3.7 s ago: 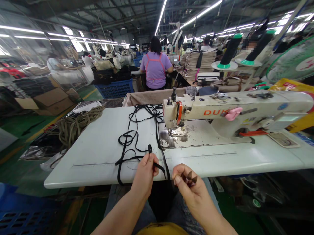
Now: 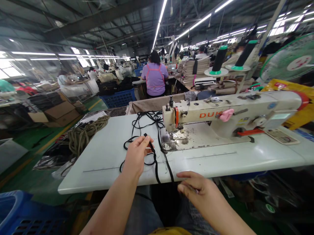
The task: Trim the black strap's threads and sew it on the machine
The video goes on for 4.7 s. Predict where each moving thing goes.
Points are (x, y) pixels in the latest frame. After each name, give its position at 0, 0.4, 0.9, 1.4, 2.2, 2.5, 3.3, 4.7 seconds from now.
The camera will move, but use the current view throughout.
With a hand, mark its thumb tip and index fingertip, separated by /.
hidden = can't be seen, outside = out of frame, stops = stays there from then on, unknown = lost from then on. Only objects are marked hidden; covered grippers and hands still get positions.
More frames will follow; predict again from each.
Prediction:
long black strap: (155, 155) (163, 162) (169, 167) (171, 168) (174, 170) (173, 168) (171, 164) (166, 162)
thread snips: (196, 191) (179, 169) (190, 179) (187, 177) (189, 176) (186, 179) (199, 165) (195, 166)
left hand: (153, 135)/(153, 142) (165, 150)/(164, 158) (167, 154)/(168, 162) (174, 162)/(171, 171) (176, 163)/(174, 174) (175, 162)/(173, 172) (169, 159)/(174, 164) (162, 152)/(164, 158)
right hand: (179, 184)/(180, 192) (166, 168)/(164, 169) (173, 181)/(180, 187) (178, 174)/(177, 177) (182, 170)/(181, 177) (181, 174)/(176, 169) (186, 161)/(187, 164) (181, 166)/(180, 173)

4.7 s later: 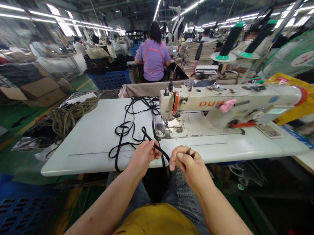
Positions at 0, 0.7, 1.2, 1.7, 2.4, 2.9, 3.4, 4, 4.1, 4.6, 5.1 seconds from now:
long black strap: (160, 149) (167, 162) (159, 143) (158, 153) (150, 144) (159, 151) (163, 157) (157, 153) stops
thread snips: (190, 155) (184, 149) (167, 155) (165, 169) (194, 187) (174, 167) (179, 165) (172, 167) (167, 163) (165, 161) (164, 162)
left hand: (157, 139)/(157, 145) (170, 150)/(173, 163) (166, 148)/(164, 153) (159, 144)/(160, 152) (149, 128)/(151, 134) (161, 139)/(161, 144) (162, 144)/(162, 149) (155, 142)/(156, 149) stops
right hand: (176, 154)/(173, 161) (171, 148)/(169, 151) (168, 154)/(165, 157) (164, 165)/(165, 168) (180, 185)/(184, 196) (161, 162)/(164, 172) (164, 164)/(165, 172) (165, 168)/(163, 161) (167, 165)/(163, 159) stops

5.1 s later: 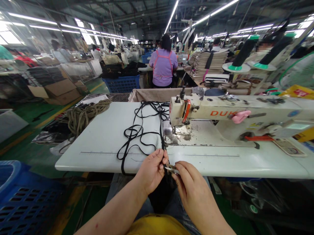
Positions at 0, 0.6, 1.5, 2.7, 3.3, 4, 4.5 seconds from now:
long black strap: (165, 161) (168, 165) (169, 151) (166, 157) (168, 163) (163, 163) (160, 163)
thread snips: (172, 170) (186, 179) (184, 167) (185, 167) (183, 167) (183, 163) (185, 165)
left hand: (166, 148)/(166, 155) (168, 149)/(168, 157) (174, 153)/(174, 163) (162, 145)/(163, 150) (166, 151)/(168, 157) (162, 148)/(162, 157) (159, 144)/(160, 151)
right hand: (176, 174)/(172, 165) (175, 172)/(174, 170) (172, 166)/(174, 172) (175, 165)/(174, 166) (173, 162)/(169, 165) (171, 167)/(172, 173) (171, 162)/(172, 161)

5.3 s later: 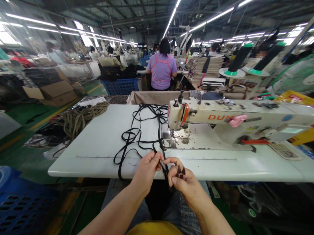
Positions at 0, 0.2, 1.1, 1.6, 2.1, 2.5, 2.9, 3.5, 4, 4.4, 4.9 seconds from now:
long black strap: (162, 164) (160, 155) (138, 144) (160, 161) (166, 166) (167, 166) (169, 167) (169, 167) (167, 166) (170, 165) (170, 162)
thread snips: (181, 173) (177, 172) (185, 197) (176, 174) (183, 175) (182, 172) (182, 172) (182, 179) (189, 174) (186, 174) (182, 173)
left hand: (161, 152)/(161, 161) (166, 157)/(164, 167) (129, 123)/(131, 131) (160, 148)/(163, 155) (167, 155)/(168, 162) (168, 156)/(169, 161) (171, 158)/(171, 164) (171, 158)/(171, 162) (165, 155)/(166, 157) (169, 159)/(169, 166) (177, 167)/(172, 172)
right hand: (170, 179)/(169, 184) (168, 174)/(168, 179) (173, 202)/(174, 213) (162, 173)/(161, 174) (173, 172)/(169, 173) (174, 169)/(173, 176) (174, 169)/(175, 177) (177, 173)/(172, 171) (180, 166)/(177, 168) (173, 171)/(173, 173) (176, 170)/(178, 180)

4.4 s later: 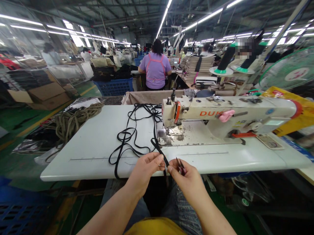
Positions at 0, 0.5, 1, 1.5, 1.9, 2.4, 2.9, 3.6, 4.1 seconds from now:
long black strap: (165, 161) (165, 158) (167, 161) (168, 163) (166, 162) (162, 158) (158, 162) (162, 164) (173, 177)
thread snips: (181, 168) (177, 168) (179, 167) (182, 171) (175, 173) (198, 164) (196, 171) (182, 167) (191, 156)
left hand: (164, 154)/(164, 162) (172, 162)/(167, 168) (172, 162)/(168, 168) (171, 161)/(167, 166) (167, 161)/(164, 165) (158, 150)/(159, 155) (156, 149)/(156, 157) (166, 154)/(167, 161) (166, 200)/(164, 203)
right hand: (168, 166)/(169, 168) (171, 165)/(173, 175) (173, 165)/(174, 174) (176, 165)/(173, 162) (176, 169)/(172, 165) (185, 157)/(185, 161) (181, 167)/(179, 169) (170, 168)/(171, 171) (180, 153)/(180, 156)

